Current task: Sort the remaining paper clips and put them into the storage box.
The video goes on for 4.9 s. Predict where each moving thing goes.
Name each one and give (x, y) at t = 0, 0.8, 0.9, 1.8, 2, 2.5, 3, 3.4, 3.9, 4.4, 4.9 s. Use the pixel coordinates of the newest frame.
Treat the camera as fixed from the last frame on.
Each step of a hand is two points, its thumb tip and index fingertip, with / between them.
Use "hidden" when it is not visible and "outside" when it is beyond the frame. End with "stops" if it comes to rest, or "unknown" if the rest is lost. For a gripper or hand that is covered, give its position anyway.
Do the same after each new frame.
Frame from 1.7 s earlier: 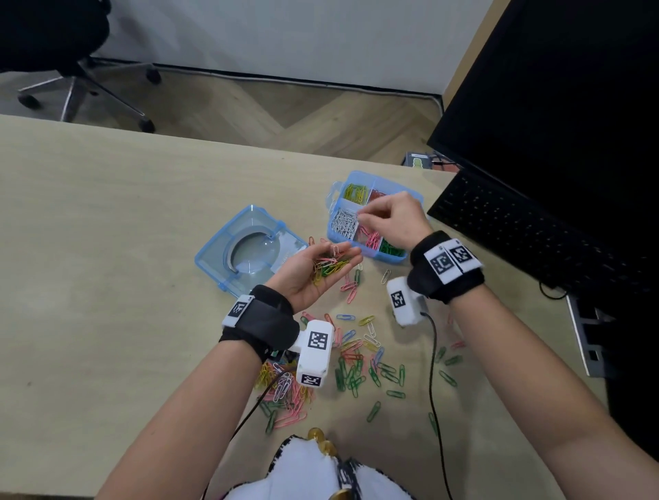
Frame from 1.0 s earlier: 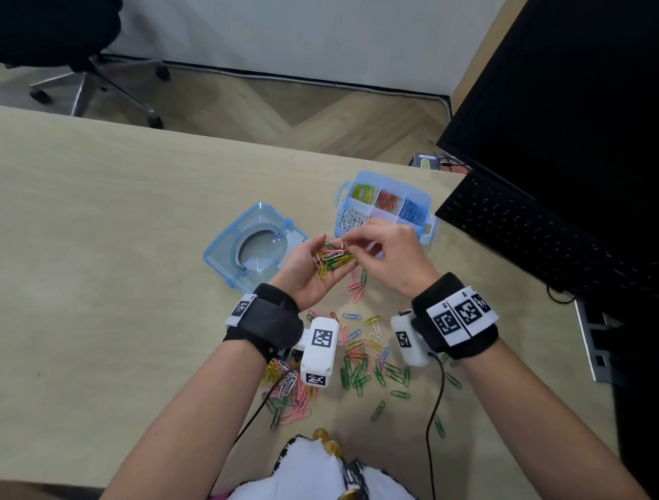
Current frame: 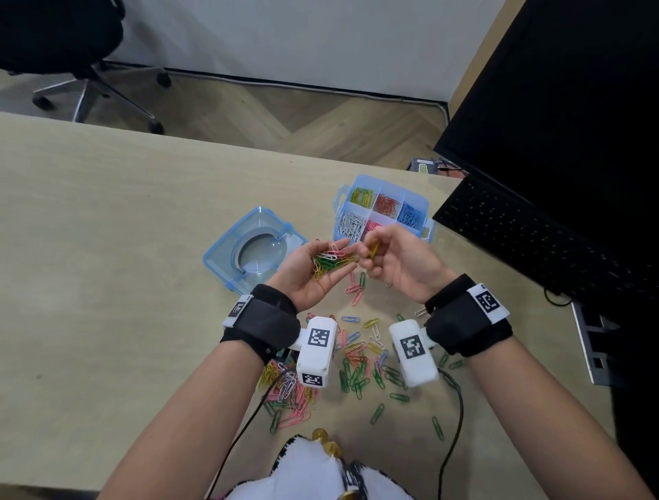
few yellow paper clips: (374, 249) (388, 247) (390, 247) (383, 239) (381, 237) (359, 196) hidden hidden hidden hidden hidden
few white paper clips: hidden hidden hidden hidden hidden hidden hidden (340, 247) (345, 248) (367, 233) (366, 241)
left hand: (329, 245)/(349, 243) (331, 245)/(352, 244) (334, 245)/(355, 244) (334, 249)/(348, 248) (324, 250)/(343, 246) (319, 245)/(342, 242) (327, 241)/(356, 248) (328, 241)/(354, 248) (331, 239)/(364, 249) (328, 237)/(367, 249) (311, 230)/(355, 243)
right hand: (370, 233)/(365, 242) (362, 243)/(363, 251) (386, 236)/(385, 243) (349, 247)/(342, 245) (366, 224)/(359, 229) (377, 184)/(371, 186) (338, 259)/(329, 244) (347, 248)/(348, 237) (346, 236)/(351, 239) (363, 217)/(365, 219) (319, 254)/(326, 255)

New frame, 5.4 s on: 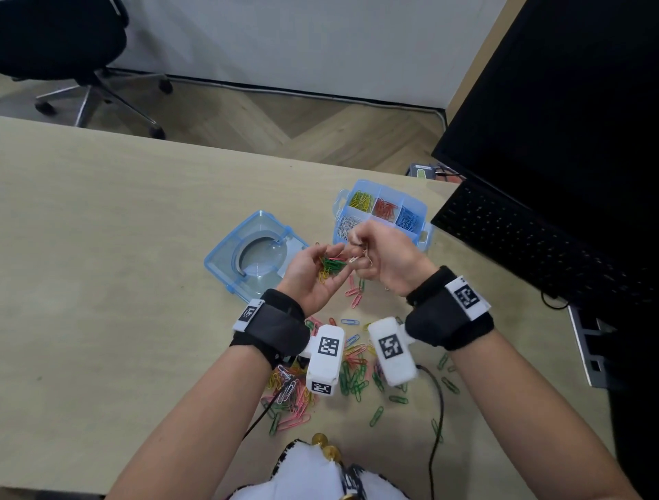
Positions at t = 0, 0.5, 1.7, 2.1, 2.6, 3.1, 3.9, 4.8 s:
few white paper clips: (364, 253) (352, 227) (351, 229) hidden hidden hidden hidden hidden
left hand: (330, 248)/(342, 249) (313, 252)/(337, 250) (335, 266)/(354, 250) (334, 269)/(360, 255) (330, 258)/(355, 248) (329, 251)/(349, 251) (329, 247)/(355, 247) (323, 243)/(359, 256)
right hand: (354, 236)/(359, 241) (354, 214)/(354, 218) (373, 210)/(370, 207) (351, 268)/(344, 261) (349, 270)/(341, 252) (337, 271)/(334, 263) (335, 266)/(348, 272) (331, 258)/(334, 252)

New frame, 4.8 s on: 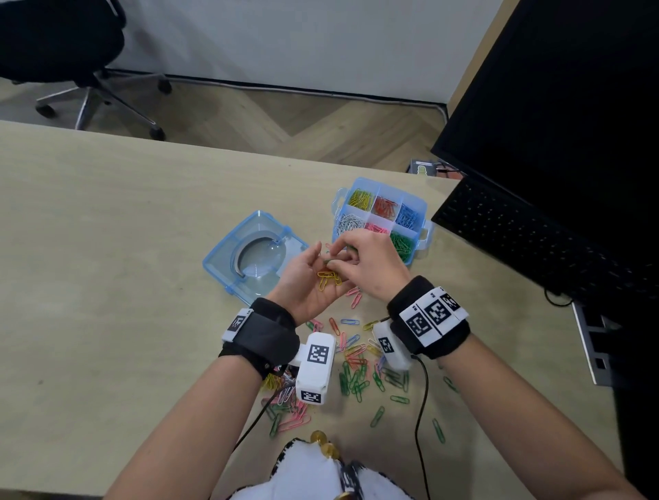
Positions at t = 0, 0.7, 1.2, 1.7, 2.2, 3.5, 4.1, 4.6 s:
bunch of mixed-color paper clips: (329, 276) (328, 282) (335, 276) (329, 276) (336, 270) (353, 276) (361, 198) hidden
left hand: (321, 243)/(358, 255) (322, 252)/(360, 263) (329, 243)/(367, 255) (320, 247)/(355, 258) (322, 242)/(360, 251) (333, 273)/(334, 265) (298, 292)/(306, 287) (358, 243)/(362, 242)
right hand: (329, 258)/(332, 252) (415, 229)/(411, 236) (356, 266)/(345, 253) (369, 238)/(367, 234) (320, 275)/(325, 257) (352, 281)/(351, 275) (361, 201)/(368, 195) (434, 321)/(433, 316)

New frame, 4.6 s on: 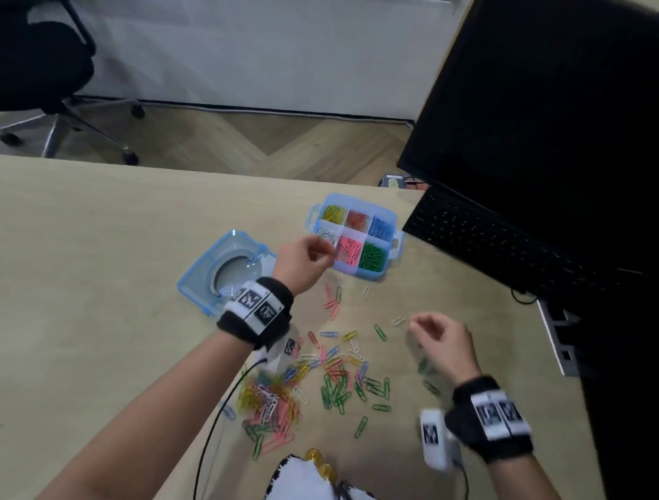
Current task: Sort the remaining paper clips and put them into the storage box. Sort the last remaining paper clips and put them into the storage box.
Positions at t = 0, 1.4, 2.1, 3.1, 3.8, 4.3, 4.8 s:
bunch of mixed-color paper clips: (270, 405) (291, 429) (289, 413) (337, 395) (314, 371) (301, 348) (303, 316)
blue paper clip: hidden hidden hidden (362, 341) (367, 312) hidden hidden
left hand: (331, 256)/(335, 255) (290, 410)/(286, 386) (281, 368)/(286, 370) (335, 321)/(368, 343) (324, 310)/(350, 320) (308, 302)/(334, 308) (305, 282)/(333, 287)
right hand: (409, 326)/(407, 322) (398, 432)/(429, 383) (403, 430)/(429, 382) (361, 341)/(349, 325) (375, 309)/(366, 314) (385, 252)/(379, 257) (324, 270)/(322, 270)

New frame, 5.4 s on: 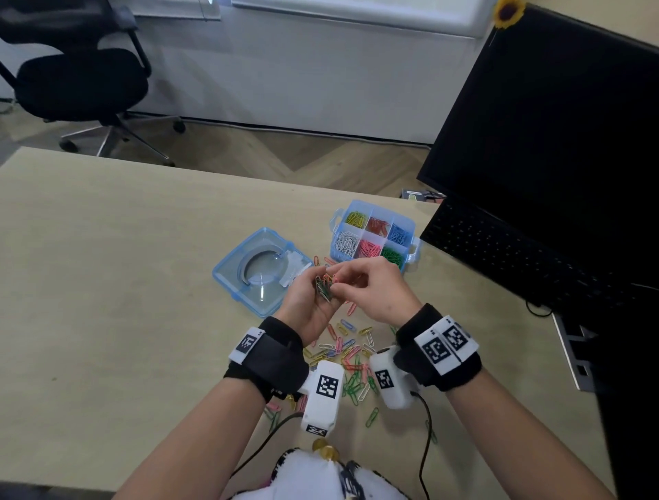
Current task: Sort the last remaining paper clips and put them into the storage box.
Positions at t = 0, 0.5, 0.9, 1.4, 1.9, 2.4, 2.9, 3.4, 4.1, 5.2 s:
few pink paper clips: (333, 277) (365, 270) (394, 253) hidden hidden hidden hidden hidden hidden hidden
right hand: (333, 288)/(334, 285) (370, 258)/(349, 267) (389, 246)/(381, 250) (342, 267)/(333, 263) (356, 253)/(354, 253) (351, 266)/(348, 260) (376, 260)/(371, 258) (348, 254)/(343, 250) (355, 268)/(347, 266) (363, 241)/(357, 235)

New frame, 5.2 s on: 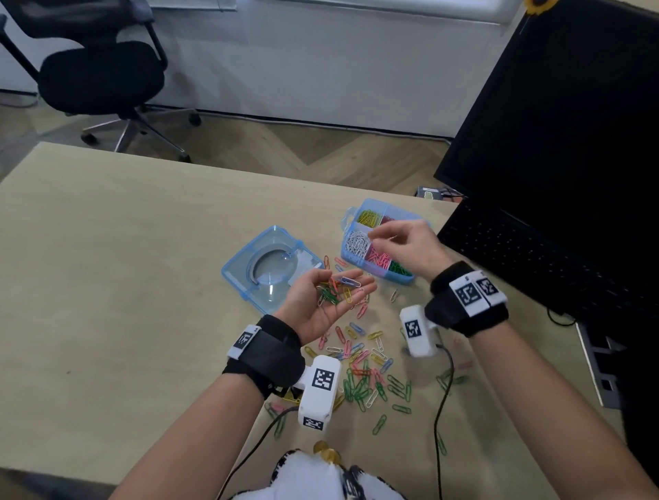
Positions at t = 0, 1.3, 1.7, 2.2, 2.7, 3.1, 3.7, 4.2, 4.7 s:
bunch of mixed-color paper clips: (333, 291) (332, 291) (334, 290) (322, 279) (318, 280) (319, 280) (309, 279) hidden hidden
few white paper clips: hidden hidden (343, 279) (376, 296) (365, 289) (355, 283) (351, 282) (377, 256) (357, 243)
left hand: (336, 274)/(365, 275) (340, 276)/(362, 275) (338, 276)/(354, 278) (327, 264)/(353, 257) (327, 263)/(348, 253) (352, 263)/(354, 276) (347, 271)/(351, 277) (321, 265)/(333, 270) (339, 269)/(347, 273)
right hand: (374, 244)/(368, 237) (415, 229)/(415, 220) (345, 281)/(345, 277) (362, 280)/(355, 284) (342, 286)/(346, 289) (358, 285)/(360, 292) (355, 276)/(357, 278) (380, 240)/(366, 246) (371, 233)/(372, 233)

